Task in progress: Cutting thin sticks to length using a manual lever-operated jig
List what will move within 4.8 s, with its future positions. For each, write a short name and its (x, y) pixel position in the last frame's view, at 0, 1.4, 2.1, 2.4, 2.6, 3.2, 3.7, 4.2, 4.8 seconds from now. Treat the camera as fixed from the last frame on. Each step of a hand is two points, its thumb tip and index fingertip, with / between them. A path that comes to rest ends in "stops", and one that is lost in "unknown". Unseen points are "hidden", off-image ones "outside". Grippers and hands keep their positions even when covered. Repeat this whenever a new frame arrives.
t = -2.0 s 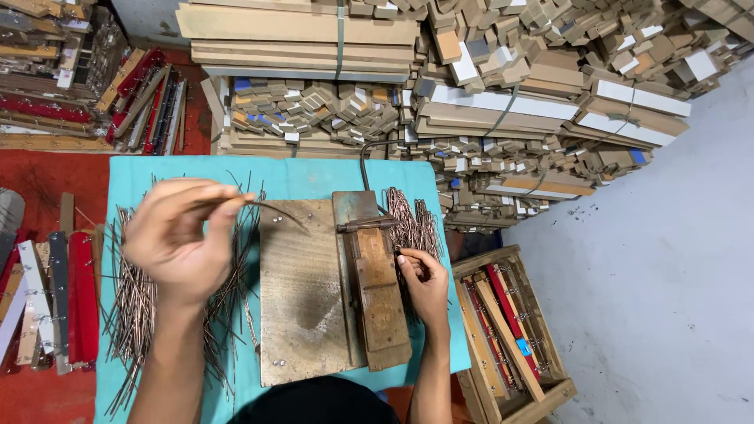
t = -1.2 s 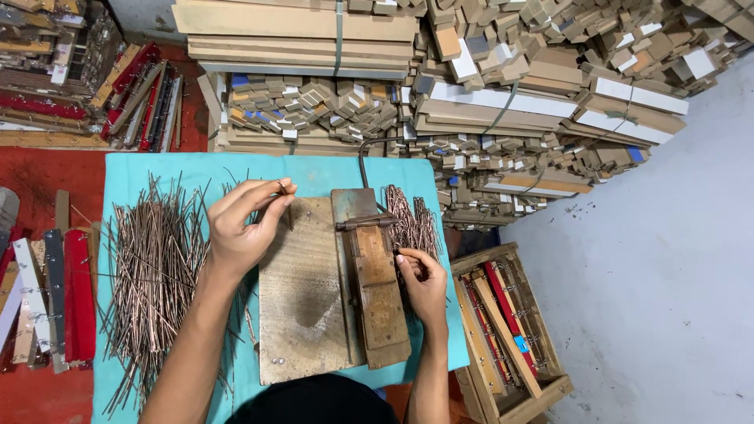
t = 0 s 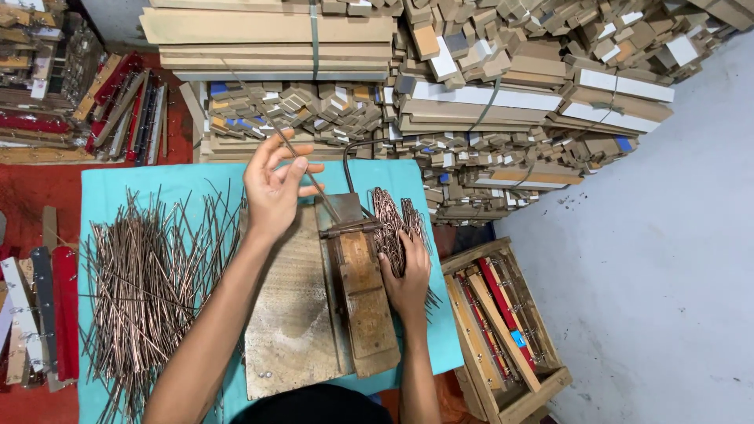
bunch of thin copper-coloured sticks: (295, 155) (352, 215) (345, 225) (345, 228) (347, 226) (346, 225) (345, 227) (345, 263) (345, 263)
bent metal jig lever: (346, 160) (346, 160) (346, 160) (346, 160) (346, 160) (345, 158) (349, 140) (354, 126) (415, 167)
left hand: (303, 160)/(291, 130) (353, 205)/(347, 178) (354, 214)/(348, 183) (353, 214)/(349, 183) (354, 213)/(350, 183) (355, 214)/(348, 185) (356, 214)/(351, 186) (328, 177)/(328, 161) (342, 191)/(346, 185)
right hand: (381, 254)/(399, 230) (383, 254)/(402, 231) (428, 243)/(442, 227) (396, 220)/(408, 220) (379, 200)/(388, 206) (337, 173)/(358, 195) (330, 161)/(358, 180) (348, 172)/(357, 185) (382, 156)/(393, 170)

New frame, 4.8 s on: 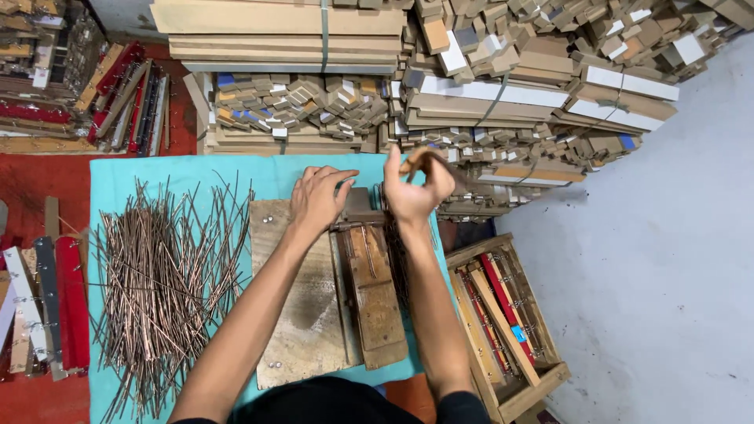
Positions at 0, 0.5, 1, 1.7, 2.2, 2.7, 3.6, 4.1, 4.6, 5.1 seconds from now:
bunch of thin copper-coloured sticks: (366, 237) (366, 237) (366, 237) (366, 237) (366, 237) (366, 237) (365, 263) (364, 266) (362, 258) (358, 251)
bent metal jig lever: (426, 159) (436, 326) (454, 302) (391, 106) (361, 121) (355, 153) stops
left hand: (351, 182)/(354, 177) (349, 183)/(354, 178) (348, 183)/(349, 176) (347, 183)/(347, 176) (347, 183)/(346, 175) (341, 191)/(344, 171) (352, 319)/(343, 255) (369, 309)/(362, 239) (361, 323)/(354, 260) (362, 294)/(352, 259)
right hand: (393, 147)/(404, 162) (411, 294)/(422, 287) (434, 237)/(422, 224) (387, 166)/(365, 169) (374, 165)/(370, 199) (363, 177)/(367, 188) (369, 234)/(371, 225) (363, 231)/(366, 211) (364, 225)/(361, 211) (367, 212)/(360, 191)

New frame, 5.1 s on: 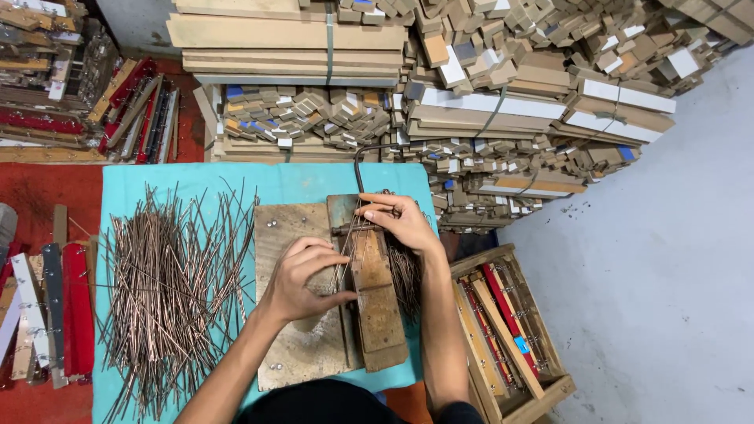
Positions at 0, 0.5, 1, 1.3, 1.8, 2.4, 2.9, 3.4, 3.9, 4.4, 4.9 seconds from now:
bunch of thin copper-coloured sticks: (350, 243) (349, 241) (345, 232) (346, 231) (356, 215) (432, 187) (411, 251) hidden hidden hidden hidden
left hand: (359, 297)/(350, 262) (355, 291)/(355, 274) (346, 257)/(346, 250) (349, 259)/(347, 248) (348, 265)/(339, 232) (318, 230)/(321, 214) (315, 227)/(318, 209) (258, 227)/(257, 214) (209, 249)/(190, 215) (199, 258)/(183, 222) (200, 256)/(183, 220)
right hand: (365, 217)/(358, 196) (370, 220)/(362, 202) (368, 209)/(364, 184) (361, 210)/(361, 185) (375, 197)/(373, 174) (462, 171)/(471, 151) (407, 231)/(396, 211) (403, 235)/(403, 221) (406, 246)/(406, 231) (411, 246)/(414, 238) (409, 238)/(409, 236)

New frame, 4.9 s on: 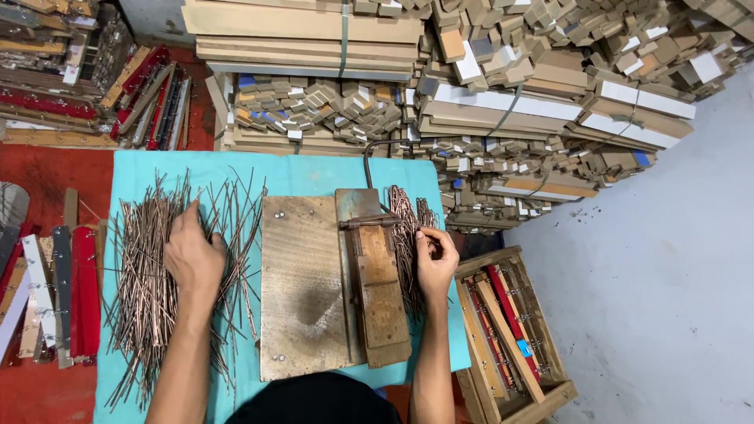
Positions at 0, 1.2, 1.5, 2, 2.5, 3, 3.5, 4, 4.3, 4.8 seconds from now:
bunch of thin copper-coloured sticks: hidden hidden hidden hidden hidden hidden (237, 237) (198, 178) (267, 184) (293, 186)
left hand: (211, 242)/(196, 205) (224, 247)/(216, 212) (221, 249)/(210, 217) (226, 217)/(213, 187) (237, 229)/(232, 215) (235, 255)/(241, 224) (223, 253)/(233, 231) (225, 187)/(222, 161) (275, 195)/(279, 168) (298, 196)/(307, 167)

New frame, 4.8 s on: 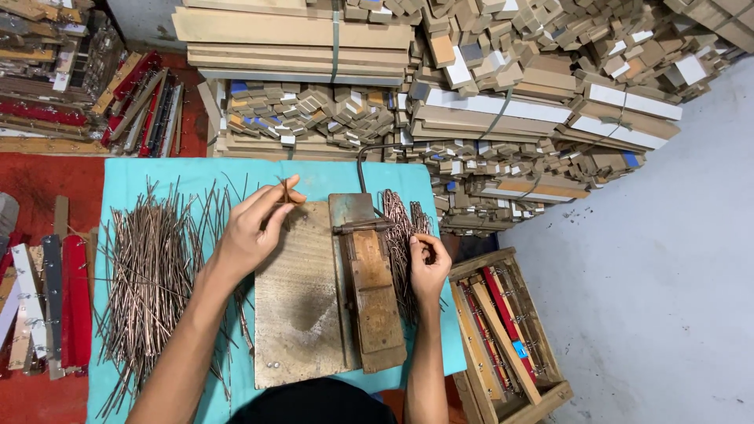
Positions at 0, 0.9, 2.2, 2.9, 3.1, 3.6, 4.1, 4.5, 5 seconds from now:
bunch of thin copper-coloured sticks: (286, 196) (288, 156) (365, 201) (369, 216) (370, 220) stops
left hand: (291, 205)/(300, 176) (299, 183)/(303, 149) (364, 216)/(366, 190) (363, 205)/(364, 192) (364, 211)/(364, 193) (366, 220)/(367, 197) stops
right hand: (412, 239)/(413, 236) (411, 238)/(412, 236) (411, 236)/(411, 235) (413, 237)/(413, 235) (412, 237)/(411, 235) (412, 236)/(412, 236) (430, 225)/(430, 222) (412, 216)/(412, 214) (368, 179)/(374, 189)

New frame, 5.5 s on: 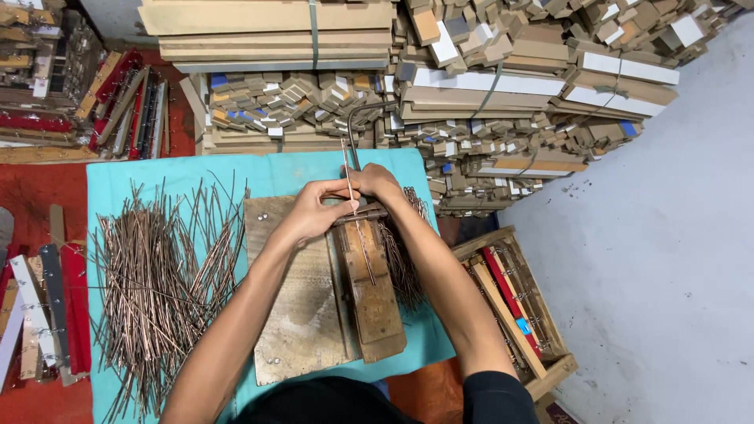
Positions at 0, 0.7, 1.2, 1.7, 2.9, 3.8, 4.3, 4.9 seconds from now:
bent metal jig lever: (350, 132) (360, 114) (416, 150) (436, 313) (446, 182) (356, 117) (351, 149) (352, 149)
bunch of thin copper-coloured sticks: (356, 214) (360, 252) stops
left hand: (360, 205)/(358, 181) (341, 168)/(332, 149) (350, 174)/(342, 163) (347, 172)/(341, 166) (344, 173)/(340, 168) (340, 168)/(340, 166) (352, 252)/(346, 196) (358, 304)/(361, 211)
right hand: (336, 172)/(362, 183) (356, 167)/(359, 174) (391, 139)/(394, 154) (408, 272)/(412, 258) (406, 163)/(387, 163) (367, 153)/(361, 185) (347, 170)/(361, 188) (375, 187)/(366, 181)

